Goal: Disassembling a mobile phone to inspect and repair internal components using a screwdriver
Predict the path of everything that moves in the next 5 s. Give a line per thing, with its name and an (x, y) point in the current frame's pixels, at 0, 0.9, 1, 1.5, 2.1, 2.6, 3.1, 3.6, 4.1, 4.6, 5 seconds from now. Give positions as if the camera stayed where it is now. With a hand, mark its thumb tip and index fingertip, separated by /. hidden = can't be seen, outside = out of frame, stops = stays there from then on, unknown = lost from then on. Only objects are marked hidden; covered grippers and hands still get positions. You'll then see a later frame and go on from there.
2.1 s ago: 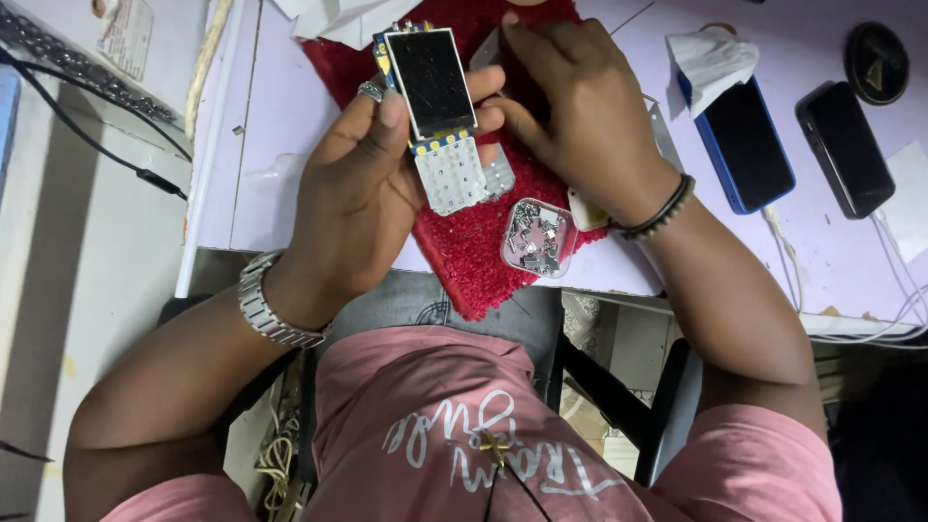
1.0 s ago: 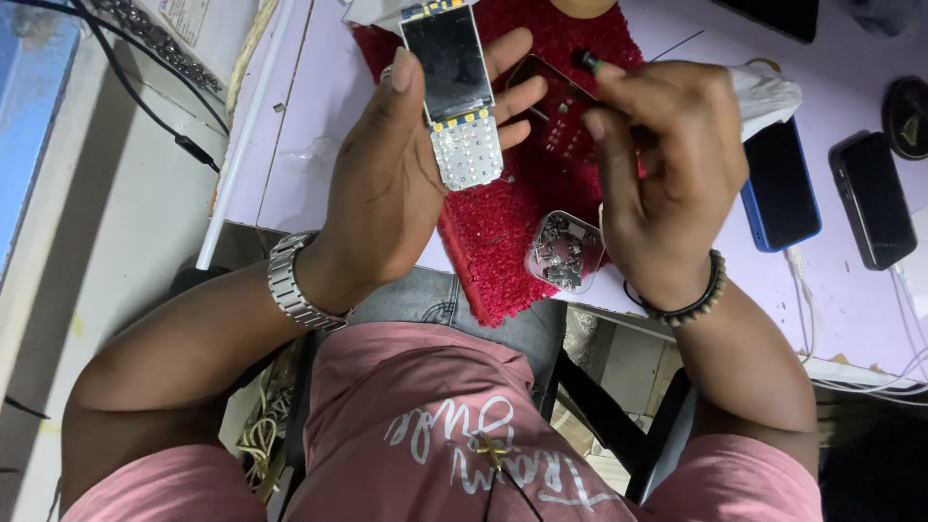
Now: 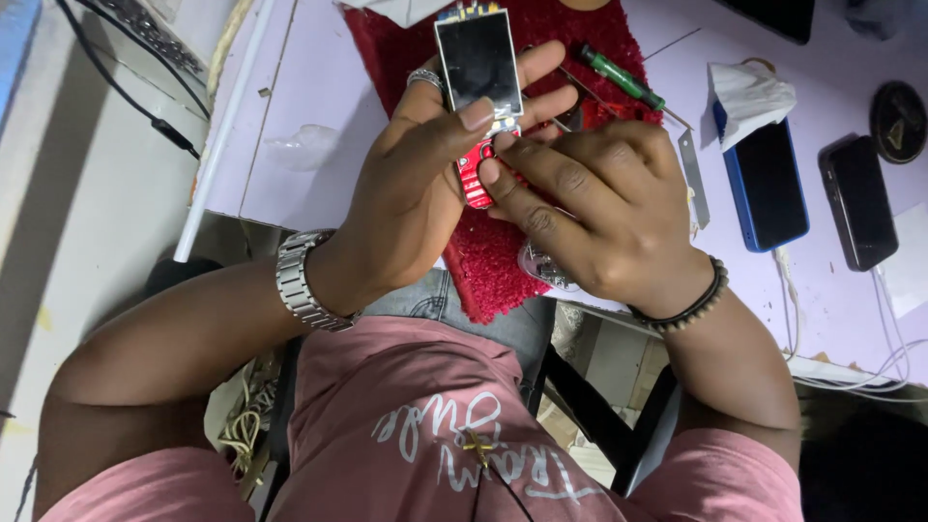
phone circuit board with screen: (486, 104) (486, 106) (486, 104) (488, 104) (491, 98) (515, 121) (503, 105) (459, 81) (479, 91) (466, 80) (473, 89)
red phone keypad: (483, 171) (488, 177) (488, 176) (496, 170) (507, 169) (521, 191) (517, 173) (475, 141) (487, 148) (474, 141) (479, 148)
silver phone front cover: (583, 101) (583, 101) (583, 101) (583, 101) (583, 101) (583, 101) (583, 101) (583, 101) (580, 98) (615, 27) (587, 40)
left hand: (483, 112)/(516, 57) (490, 148)/(543, 53) (487, 161)/(547, 51) (509, 173)/(551, 57) (500, 185)/(512, 85) (519, 204)/(541, 81) (490, 160)/(524, 70) (477, 129)/(498, 88) (453, 103)/(504, 105) (395, 81)/(489, 51) (407, 86)/(518, 83)
right hand: (500, 195)/(485, 170) (520, 199)/(490, 180) (514, 199)/(493, 176) (495, 204)/(495, 177) (549, 165)/(537, 160) (543, 172)/(562, 188) (543, 156)/(550, 175) (592, 115)/(605, 77) (575, 170)/(588, 83) (611, 86)/outside (595, 75)/(633, 1)

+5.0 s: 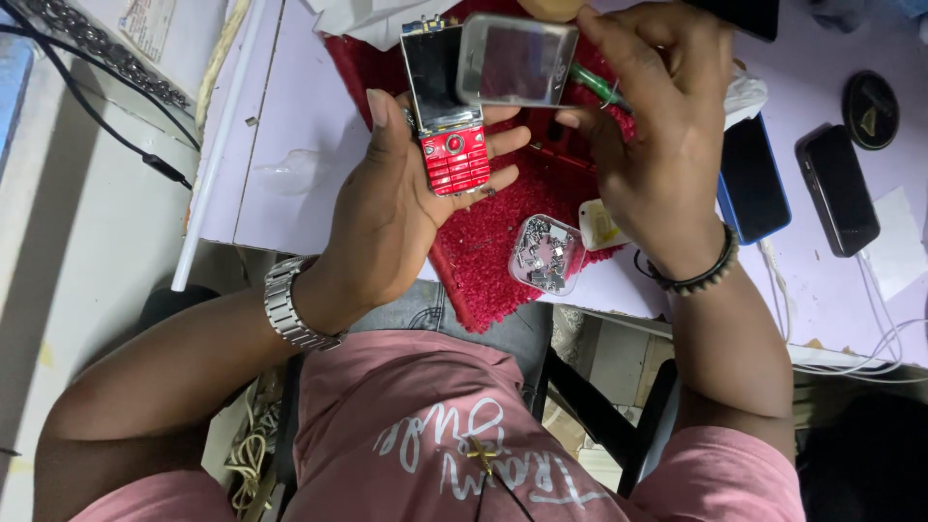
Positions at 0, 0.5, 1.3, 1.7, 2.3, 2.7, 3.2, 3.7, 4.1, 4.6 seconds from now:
phone circuit board with screen: (447, 104) (457, 117) (447, 100) (462, 117) (456, 108) (451, 100) (456, 101) (433, 105) (439, 100) (446, 105)
red phone keypad: (457, 161) (465, 170) (459, 157) (474, 164) (473, 161) (469, 153) (476, 157) (476, 156) (475, 153) (483, 155)
silver phone front cover: (534, 64) (530, 62) (541, 76) (506, 107) (486, 136) (639, 49) (513, 106) (435, 91) (398, 130) (412, 132)
left hand: (381, 106)/(491, 96) (390, 119)/(508, 101) (380, 102)/(499, 96) (394, 108)/(473, 48) (392, 108)/(507, 88) (387, 104)/(480, 62) (389, 114)/(496, 72) (419, 158)/(446, 153) (411, 154)/(458, 82) (418, 149)/(466, 81)
right hand: (565, 83)/(594, 12) (559, 100)/(615, 4) (519, 134)/(599, 51) (522, 131)/(590, 57) (555, 132)/(540, 106) (596, 97)/(557, 91) (520, 149)/(608, 66) (499, 160)/(557, 71) (475, 183)/(527, 99) (463, 195)/(511, 114)

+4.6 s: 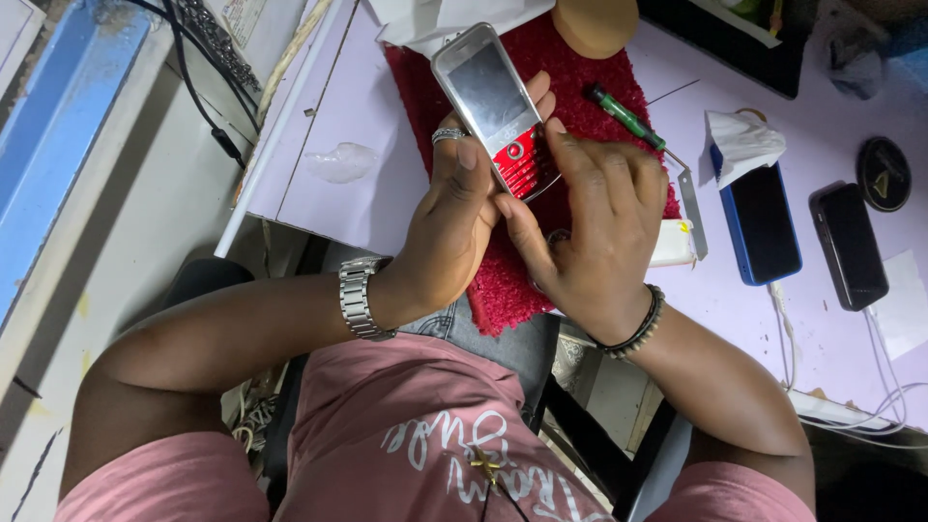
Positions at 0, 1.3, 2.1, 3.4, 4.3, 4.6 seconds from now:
red phone keypad: (523, 162) (516, 159) (526, 170) (528, 169) (523, 183) (526, 179)
left hand: (469, 147)/(515, 95) (482, 127)/(511, 82) (506, 146)/(528, 86) (510, 140)/(542, 101) (518, 153)/(536, 125) (520, 147)/(529, 121)
right hand: (499, 197)/(553, 128) (525, 189)/(550, 128) (546, 167)/(563, 125) (548, 171)/(545, 159) (530, 181)/(547, 170) (512, 195)/(551, 181)

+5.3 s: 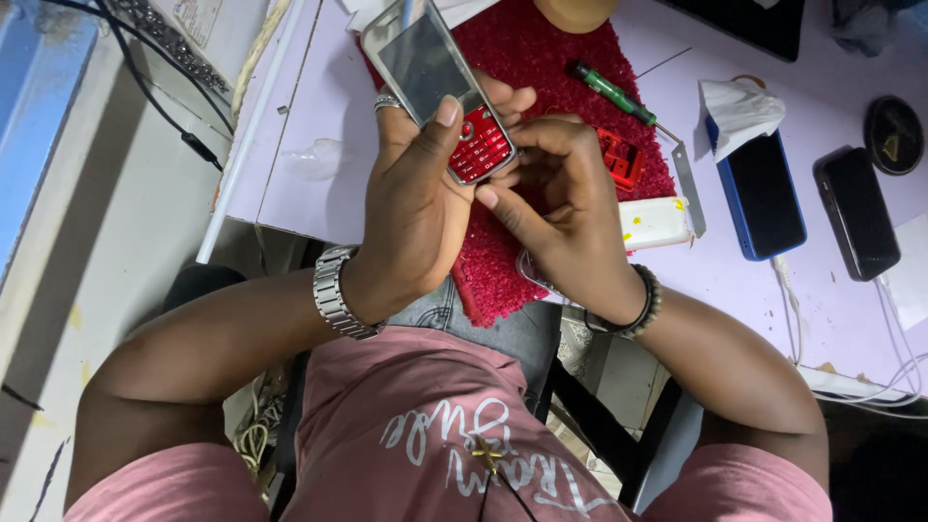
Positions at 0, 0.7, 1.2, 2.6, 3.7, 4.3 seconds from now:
phone circuit board with screen: (438, 87) (459, 92) (458, 97) (525, 163) (535, 179) (524, 145)
red phone keypad: (477, 146) (492, 155) (495, 158) hidden hidden hidden
silver phone front cover: (438, 86) (459, 91) (458, 95) (526, 190) (541, 204) (524, 142)
left hand: (446, 107)/(455, 108) (484, 115)/(496, 93) (478, 119)/(489, 93) (482, 158)/(502, 149) (498, 182)/(523, 187) (500, 154)/(496, 106)
right hand: (482, 196)/(516, 143) (498, 177)/(515, 153) (529, 154)/(510, 167) (602, 178)/(590, 166) (547, 210)/(548, 177) (560, 144)/(552, 144)

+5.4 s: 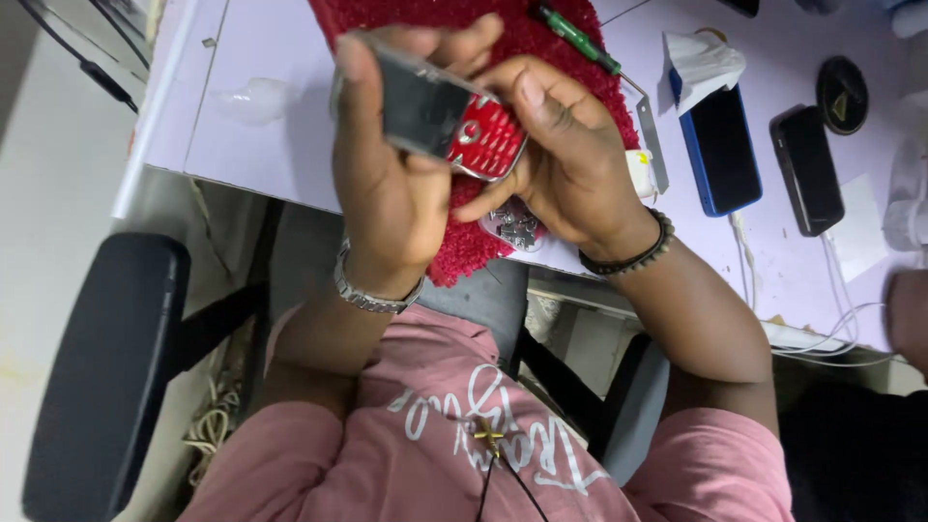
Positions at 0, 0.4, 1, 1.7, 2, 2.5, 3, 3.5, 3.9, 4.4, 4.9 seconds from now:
phone circuit board with screen: (432, 110) (403, 101) (429, 107) (459, 92) (460, 98) (461, 103) (474, 113) (482, 127) (485, 106) (488, 118) (455, 120)
red phone keypad: (487, 138) (453, 115) (480, 120) hidden hidden hidden hidden hidden hidden hidden (510, 112)
silver phone front cover: (432, 110) (403, 101) (429, 107) (461, 86) (464, 80) (464, 76) (477, 97) (482, 115) (485, 71) (488, 117) (455, 120)
left hand: (343, 54)/(431, 38) (319, 68)/(385, 35) (355, 85)/(421, 36) (416, 106)/(440, 30) (417, 102)/(423, 40) (413, 99)/(429, 52) (441, 111)/(456, 74) (453, 128)/(462, 98) (466, 150)/(456, 39) (418, 116)/(422, 111) (415, 83)/(360, 47)
right hand: (528, 89)/(476, 94) (474, 176)/(514, 85) (459, 171)/(504, 93) (504, 136)/(501, 99) (517, 127)/(506, 104) (520, 130)/(531, 93) (509, 136)/(513, 102) (519, 137)/(511, 134) (520, 104)/(509, 118) (573, 62)/(457, 120) (500, 136)/(486, 142)

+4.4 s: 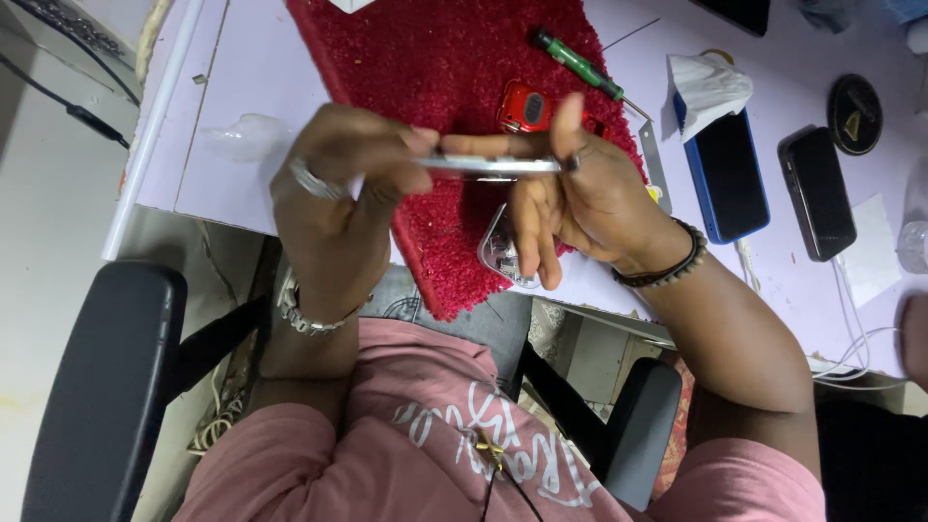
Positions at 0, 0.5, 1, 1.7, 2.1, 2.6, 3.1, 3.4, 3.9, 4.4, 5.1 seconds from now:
phone circuit board with screen: (486, 165) (453, 165) (469, 138) (478, 149) (468, 184) (454, 199) (448, 165) (465, 175) (471, 181) (481, 160) (470, 145)
red phone keypad: hidden (509, 157) (531, 137) (536, 147) hidden hidden hidden hidden hidden hidden hidden
silver phone front cover: (486, 164) (453, 165) (469, 138) (478, 149) (468, 216) (454, 239) (455, 135) (465, 165) (471, 172) (480, 142) (461, 109)
left hand: (413, 173)/(418, 164) (412, 131)/(356, 96) (426, 155)/(408, 92) (443, 160)/(425, 117) (424, 262)/(408, 101) (440, 214)/(441, 156) (439, 188)/(418, 141) (447, 190)/(432, 161) (452, 191)/(433, 168) (470, 191)/(440, 131) (472, 198)/(432, 92)
right hand: (574, 108)/(456, 158) (499, 178)/(485, 182) (517, 150)/(502, 162) (516, 154)/(516, 165) (520, 181)/(515, 156) (525, 179)/(493, 170) (556, 149)/(521, 88) (508, 180)/(503, 127) (511, 184)/(513, 154) (522, 160)/(523, 131) (512, 166)/(515, 92)

